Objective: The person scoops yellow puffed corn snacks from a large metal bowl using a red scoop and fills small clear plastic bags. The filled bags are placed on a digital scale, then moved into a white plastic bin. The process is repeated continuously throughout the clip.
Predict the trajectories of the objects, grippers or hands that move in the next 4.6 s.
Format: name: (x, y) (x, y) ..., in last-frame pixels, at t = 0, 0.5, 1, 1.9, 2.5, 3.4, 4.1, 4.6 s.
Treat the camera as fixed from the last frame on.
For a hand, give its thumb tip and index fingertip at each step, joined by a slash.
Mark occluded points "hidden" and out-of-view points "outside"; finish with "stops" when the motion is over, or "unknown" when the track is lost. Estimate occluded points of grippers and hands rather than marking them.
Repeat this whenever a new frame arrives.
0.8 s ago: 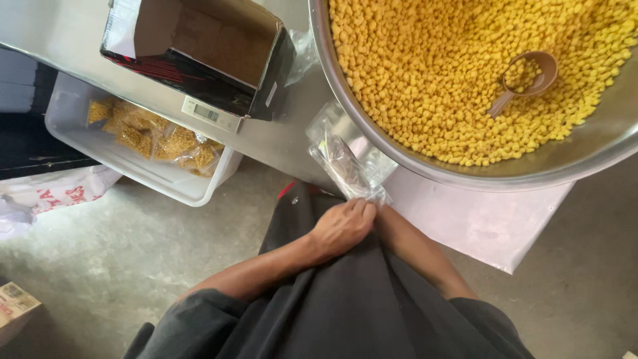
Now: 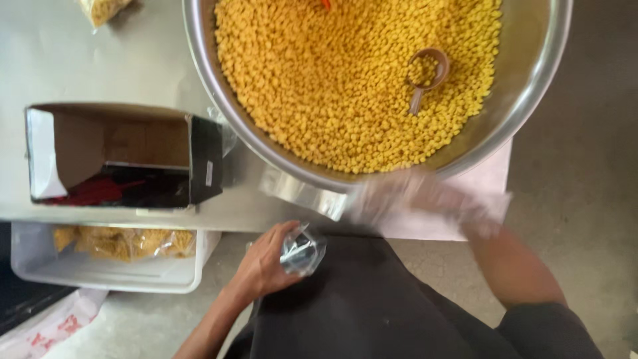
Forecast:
small clear plastic bag: (302, 250) (281, 255) (336, 78) (347, 45) (379, 62) (348, 54) (380, 54) (367, 51)
small brown scoop: (428, 70) (437, 22) (375, 52) (437, 62) (431, 10) (392, 89) outside hidden
left hand: (304, 270)/(296, 222) (298, 276)/(270, 224) (350, 99)/(323, 37) (363, 72)/outside (376, 90)/(367, 18) (356, 78)/(335, 16) (376, 79)/(361, 25) (391, 79)/(339, 19)
right hand: (364, 195)/(349, 195) (438, 24)/(454, 16) (381, 56)/(375, 39) (462, 33)/(427, 45) (433, 54)/outside (411, 70)/(390, 79) (445, 36)/outside (405, 71)/(438, 2)

